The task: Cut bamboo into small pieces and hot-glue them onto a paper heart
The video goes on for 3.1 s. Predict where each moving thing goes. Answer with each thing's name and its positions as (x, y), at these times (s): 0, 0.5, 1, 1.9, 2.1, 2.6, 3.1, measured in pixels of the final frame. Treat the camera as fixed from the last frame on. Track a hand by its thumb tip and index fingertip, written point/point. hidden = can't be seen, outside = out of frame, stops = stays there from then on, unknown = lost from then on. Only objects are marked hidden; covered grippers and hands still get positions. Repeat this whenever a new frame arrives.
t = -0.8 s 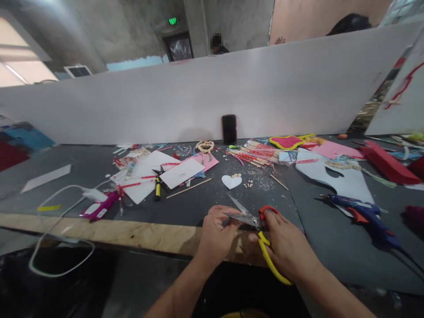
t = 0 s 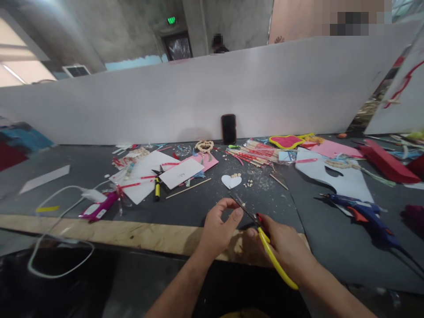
right hand: (252, 229)/(255, 228) (257, 236)/(259, 216) (263, 231)/(257, 219) (257, 238)/(257, 220) (257, 237)/(255, 219) (263, 229)/(254, 220) (250, 237)/(254, 217)

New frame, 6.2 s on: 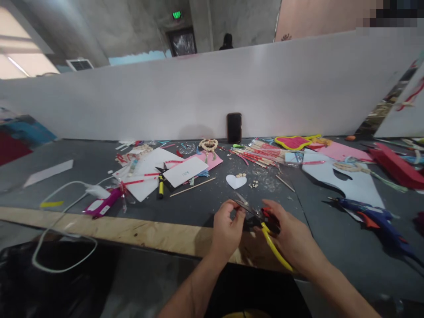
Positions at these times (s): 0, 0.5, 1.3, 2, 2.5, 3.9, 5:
short bamboo piece: (243, 208) (252, 216) (247, 214) stops
left hand: (241, 207)/(243, 209) (252, 212)/(255, 213) (248, 211)/(251, 216) (243, 211)/(248, 216) stops
right hand: (260, 223)/(262, 202) (258, 250)/(263, 209) (262, 229)/(256, 213) (256, 238)/(254, 211) (259, 232)/(254, 214) (257, 228)/(254, 214) (257, 236)/(256, 215)

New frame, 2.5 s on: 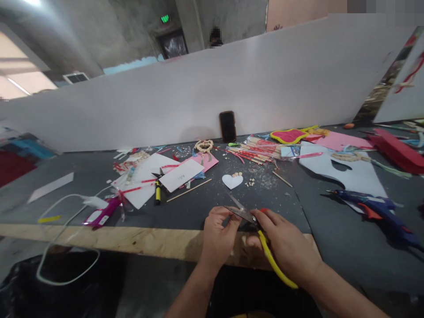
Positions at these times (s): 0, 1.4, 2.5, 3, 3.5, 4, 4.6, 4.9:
scissors with yellow and red handles: (258, 225) (257, 222) (257, 221) (258, 223) (256, 221) (256, 222) (257, 208) (277, 204)
short bamboo piece: (238, 216) (238, 215) (238, 213) (239, 215) (237, 213) (238, 213) (230, 205) (230, 205)
left hand: (238, 212)/(242, 217) (239, 211)/(243, 215) (238, 210)/(243, 215) (240, 213)/(244, 215) (238, 211)/(244, 214) (242, 210)/(245, 214) (232, 203)/(235, 207) (230, 207)/(232, 206)
right hand: (255, 232)/(250, 213) (253, 228)/(250, 214) (253, 236)/(252, 214) (254, 227)/(252, 217) (249, 232)/(251, 216) (249, 227)/(252, 219) (249, 216)/(255, 206) (283, 213)/(278, 200)

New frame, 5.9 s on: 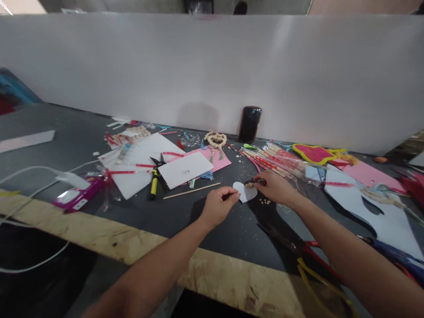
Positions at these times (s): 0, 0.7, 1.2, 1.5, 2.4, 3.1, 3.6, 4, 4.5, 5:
scissors with yellow and red handles: (295, 250) (295, 250) (295, 250) (295, 250) (295, 248) (312, 239) (280, 253) (275, 256) (276, 261) (277, 262)
short bamboo piece: (238, 193) (239, 193) (239, 194) (239, 194) (242, 199) (255, 216) (274, 239) (270, 247) (275, 257) (278, 257)
left hand: (240, 194)/(241, 196) (239, 195)/(241, 196) (240, 195)/(241, 196) (240, 195)/(241, 196) (240, 201)/(243, 199) (259, 219)/(257, 218) (277, 240)/(277, 242) (274, 250)/(275, 250) (279, 261)/(280, 266) (280, 259)/(281, 266)
right hand: (255, 183)/(254, 182) (253, 183)/(253, 185) (255, 184)/(251, 180) (256, 181)/(254, 183) (311, 248)/(301, 241) (338, 282)/(334, 249) (292, 312)/(293, 256) (285, 309)/(286, 254) (292, 295)/(295, 278) (294, 293)/(286, 273)

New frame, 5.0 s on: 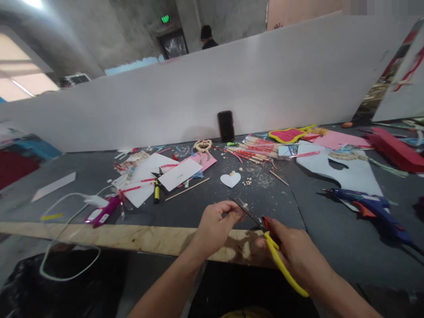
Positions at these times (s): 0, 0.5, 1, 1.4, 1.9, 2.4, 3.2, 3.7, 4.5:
scissors with yellow and red handles: (264, 227) (262, 225) (262, 226) (262, 226) (262, 225) (258, 224) (262, 223) (255, 217) (262, 182)
left hand: (240, 208)/(245, 215) (241, 207)/(242, 208) (243, 212)/(243, 212) (242, 211)/(244, 215) (240, 212)/(243, 215) (236, 210)/(239, 213) (240, 215)/(237, 208) (273, 232)/(255, 200) (289, 213)/(258, 178)
right hand: (262, 234)/(261, 227) (260, 237)/(261, 228) (263, 236)/(261, 218) (261, 232)/(258, 219) (264, 230)/(258, 205) (250, 244)/(253, 218) (253, 225)/(252, 218) (249, 231)/(249, 209) unknown

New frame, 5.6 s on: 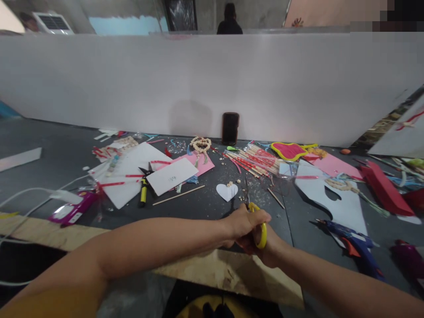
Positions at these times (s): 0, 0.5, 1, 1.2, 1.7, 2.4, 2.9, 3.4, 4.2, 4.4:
scissors with yellow and red handles: (250, 205) (253, 208) (262, 216) (259, 216) (250, 222) (241, 234) (241, 235) (242, 237) stops
left hand: (270, 218)/(263, 222) (277, 231)/(263, 218) unknown

